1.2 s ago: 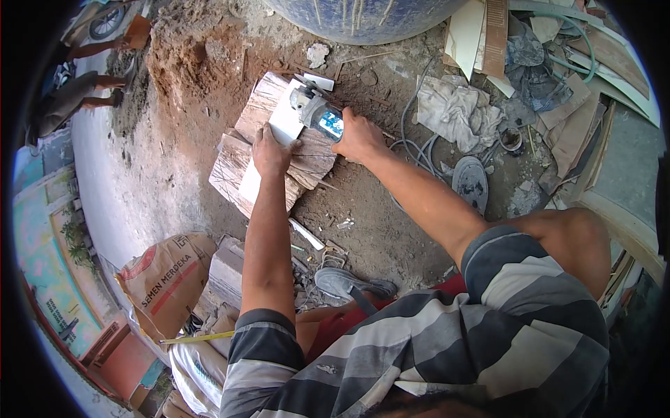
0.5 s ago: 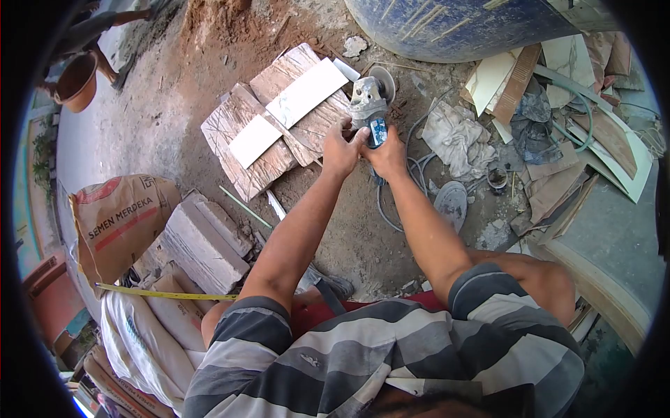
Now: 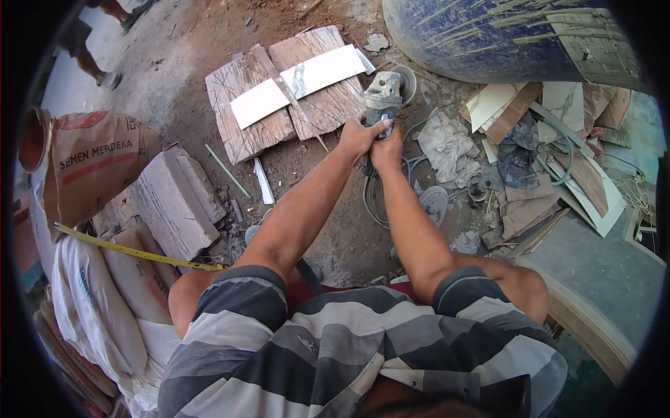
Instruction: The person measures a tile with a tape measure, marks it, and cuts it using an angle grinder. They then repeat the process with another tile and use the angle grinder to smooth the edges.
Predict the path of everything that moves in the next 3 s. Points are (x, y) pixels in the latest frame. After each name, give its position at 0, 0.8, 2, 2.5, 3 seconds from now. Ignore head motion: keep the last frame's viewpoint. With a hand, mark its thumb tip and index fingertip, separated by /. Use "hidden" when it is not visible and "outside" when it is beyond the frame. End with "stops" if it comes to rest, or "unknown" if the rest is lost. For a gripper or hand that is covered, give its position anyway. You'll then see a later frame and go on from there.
blue and grey angle grinder: (381, 109) (404, 129) (419, 106) stops
left hand: (389, 124)/(379, 118) (391, 158)/(384, 149) (359, 138)/(355, 127) (320, 90)/(313, 78) (309, 88)/(298, 66)
right hand: (368, 132)/(384, 128) (400, 129)/(395, 130) (395, 115)/(418, 127) (398, 118)/(422, 125) (400, 124)/(429, 125)

